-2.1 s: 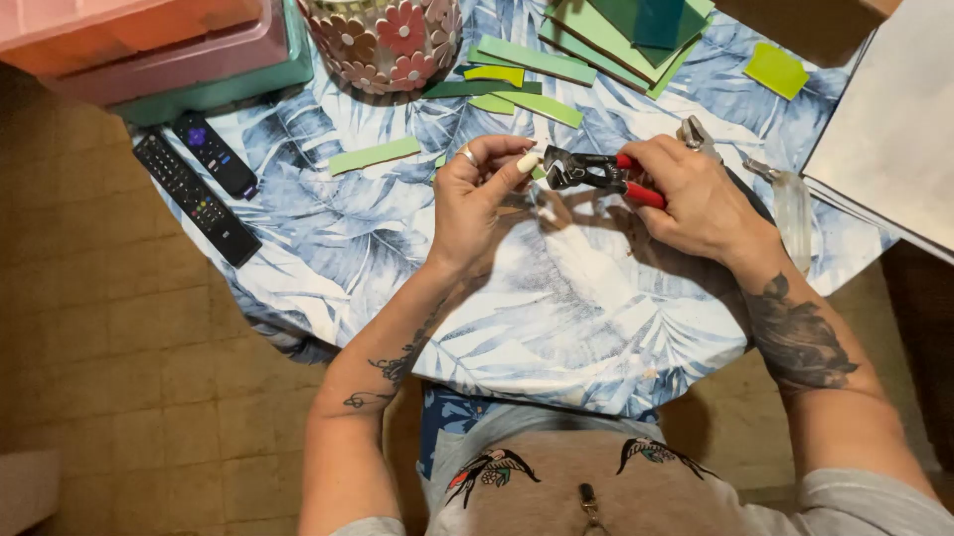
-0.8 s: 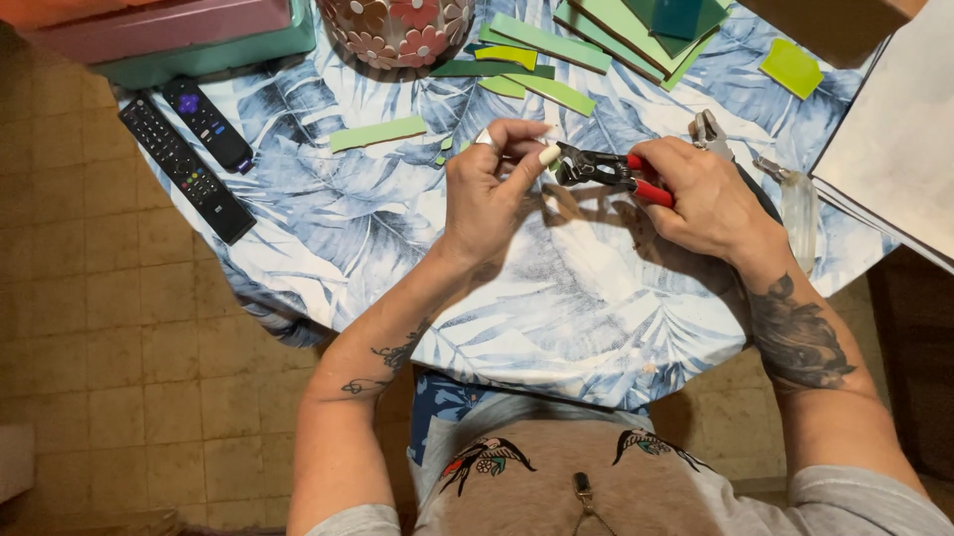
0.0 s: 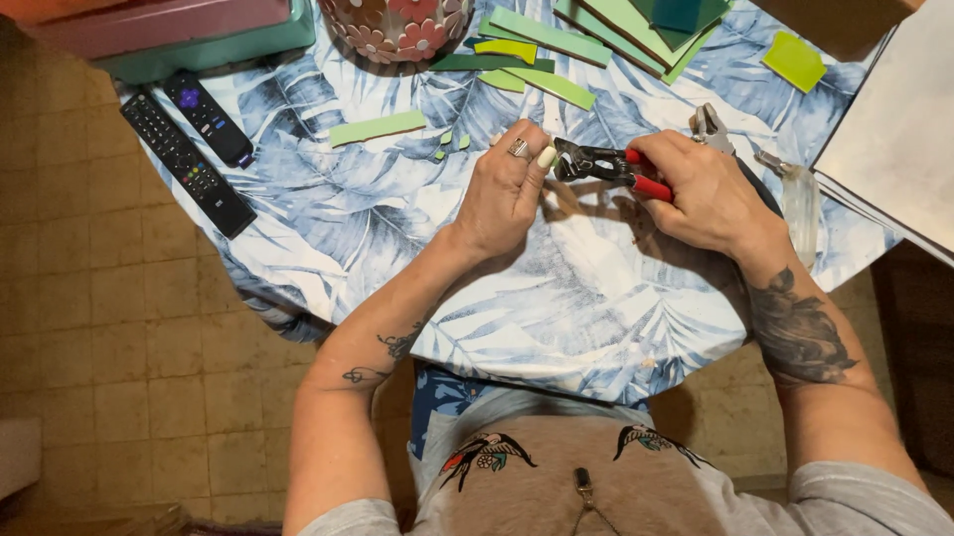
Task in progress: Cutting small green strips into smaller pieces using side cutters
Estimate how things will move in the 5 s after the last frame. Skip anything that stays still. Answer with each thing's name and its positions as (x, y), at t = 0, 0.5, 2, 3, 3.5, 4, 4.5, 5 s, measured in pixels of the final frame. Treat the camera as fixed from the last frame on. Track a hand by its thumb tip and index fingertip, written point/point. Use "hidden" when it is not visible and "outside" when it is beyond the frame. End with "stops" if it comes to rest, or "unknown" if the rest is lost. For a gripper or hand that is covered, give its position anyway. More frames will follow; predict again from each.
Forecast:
red-handled cutters: (608, 165) (610, 175) (604, 176) (603, 181) (604, 180) (603, 187) (599, 194) (602, 198)
small light green piece: (556, 161) (554, 169) (548, 171) (547, 175) (546, 168) (544, 181) (543, 188) (545, 192)
left hand: (547, 151)/(549, 171) (543, 162)/(548, 184) (534, 162)/(538, 187) (544, 165)/(537, 182) (537, 166)/(538, 178) (535, 181)/(534, 187) (533, 193)/(532, 194) (534, 198)/(529, 203)
right hand: (650, 194)/(631, 151) (648, 205)/(629, 162) (639, 204)/(620, 166) (637, 204)/(616, 157) (633, 200)/(615, 162) (636, 212)/(611, 162) (636, 219)/(608, 167) (632, 219)/(609, 175)

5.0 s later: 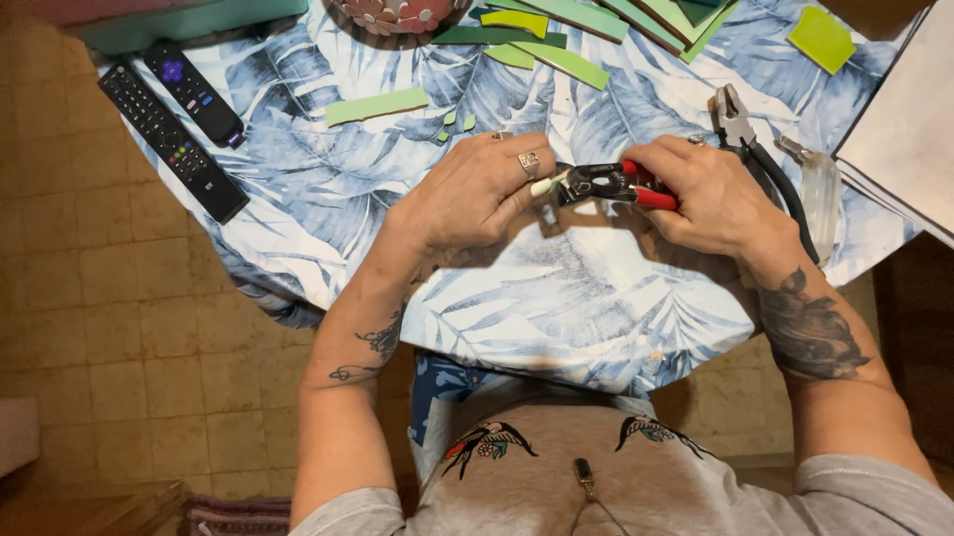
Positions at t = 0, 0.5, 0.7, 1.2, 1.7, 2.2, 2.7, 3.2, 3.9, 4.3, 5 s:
red-handled cutters: (614, 183) (618, 159) (617, 160) (617, 167) (616, 165) (613, 162) (615, 164) (615, 161) (616, 167) (616, 166) (611, 158)
small light green piece: (559, 179) (574, 145) (573, 148) (570, 156) (561, 161) (562, 156) (563, 157) (566, 159) (566, 164) (564, 164) (562, 152)
left hand: (548, 185)/(541, 190) (548, 149)/(558, 169) (553, 150)/(560, 174) (550, 159)/(554, 179) (549, 157)/(558, 185) (546, 152)/(550, 175) (555, 155)/(555, 178) (547, 150)/(552, 174) (552, 154)/(552, 181) (549, 155)/(553, 184) (545, 146)/(548, 173)
right hand: (645, 206)/(623, 159) (657, 191)/(633, 137) (655, 190)/(633, 136) (650, 197)/(633, 148) (653, 198)/(627, 149) (647, 195)/(625, 139) (652, 197)/(633, 152) (649, 196)/(630, 138) (645, 196)/(629, 153) (647, 194)/(632, 155) (646, 200)/(623, 135)

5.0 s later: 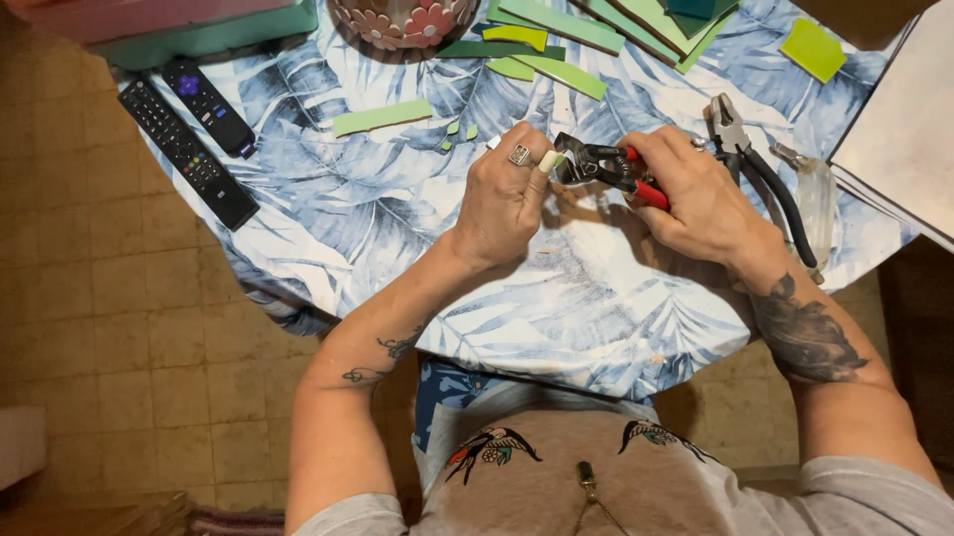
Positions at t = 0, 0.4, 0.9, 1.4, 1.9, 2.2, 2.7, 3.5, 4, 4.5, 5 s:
right hand: (644, 206)/(620, 143) (649, 210)/(621, 145) (646, 206)/(625, 153) (639, 202)/(626, 163) (643, 201)/(617, 148) (642, 208)/(616, 145) (645, 201)/(626, 166) (652, 207)/(626, 152) (643, 211)/(617, 152) (648, 213)/(618, 154) (643, 204)/(620, 162)

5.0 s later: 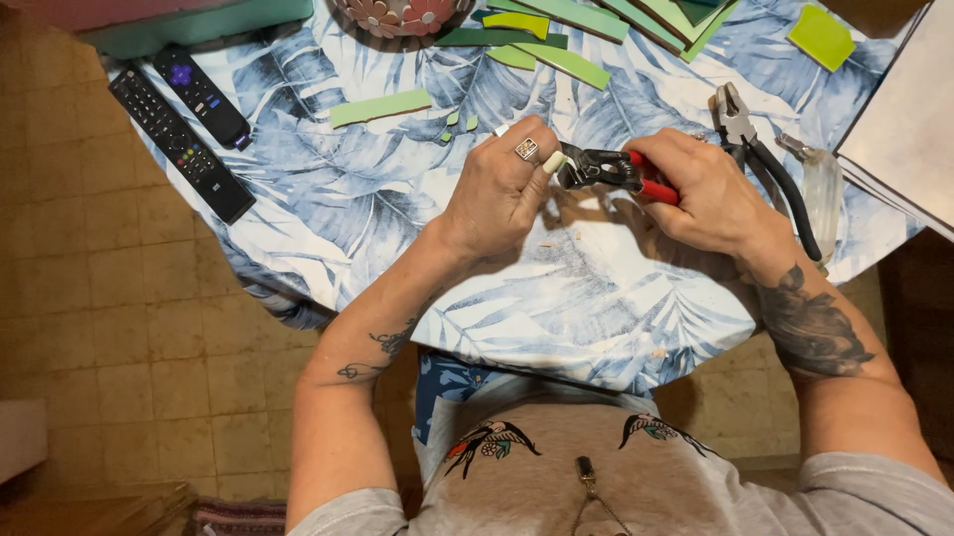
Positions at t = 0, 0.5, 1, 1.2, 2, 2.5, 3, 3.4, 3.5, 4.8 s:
right hand: (647, 196)/(624, 153) (652, 204)/(622, 143) (646, 199)/(625, 156) (647, 194)/(630, 161) (653, 202)/(623, 144) (651, 194)/(627, 154) (662, 187)/(639, 138) (653, 203)/(627, 152) stops

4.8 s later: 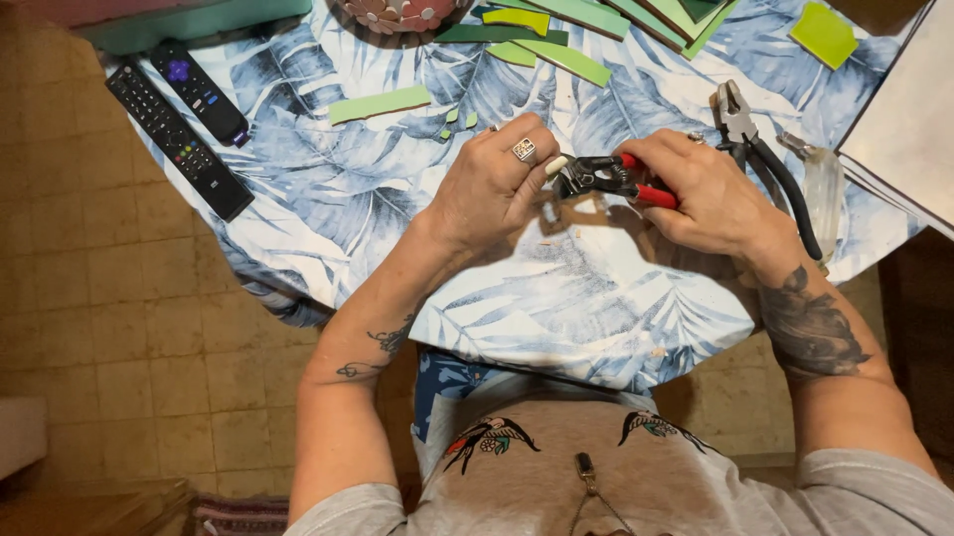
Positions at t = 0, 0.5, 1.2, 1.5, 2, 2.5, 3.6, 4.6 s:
right hand: (647, 211)/(619, 150) (650, 200)/(626, 148) (653, 201)/(623, 142) (648, 195)/(627, 154) (648, 195)/(629, 158) (649, 193)/(626, 149) (655, 194)/(633, 143) (652, 188)/(639, 159)

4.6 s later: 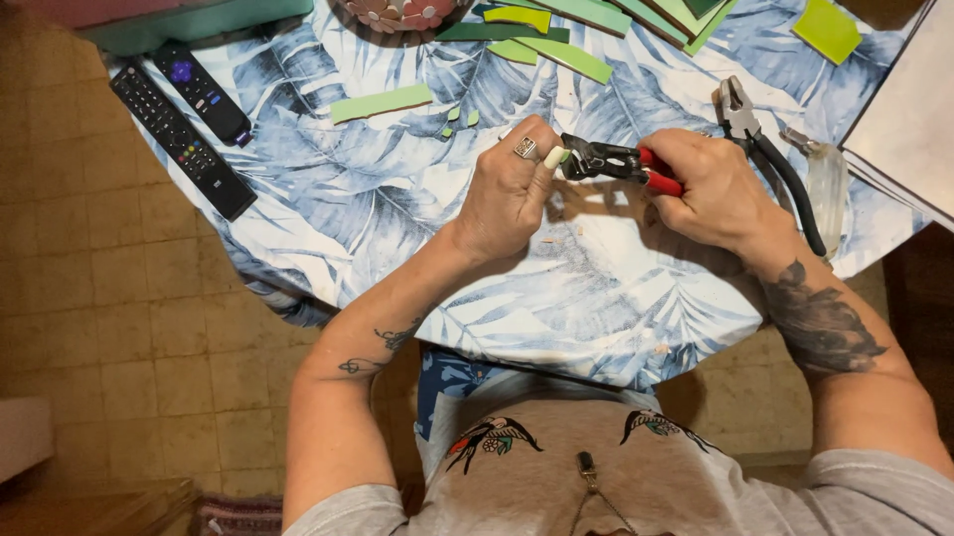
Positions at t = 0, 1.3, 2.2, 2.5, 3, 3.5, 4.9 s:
right hand: (655, 185)/(642, 156) (653, 195)/(620, 136) (645, 183)/(619, 141) (651, 191)/(620, 138) (648, 189)/(624, 145) stops

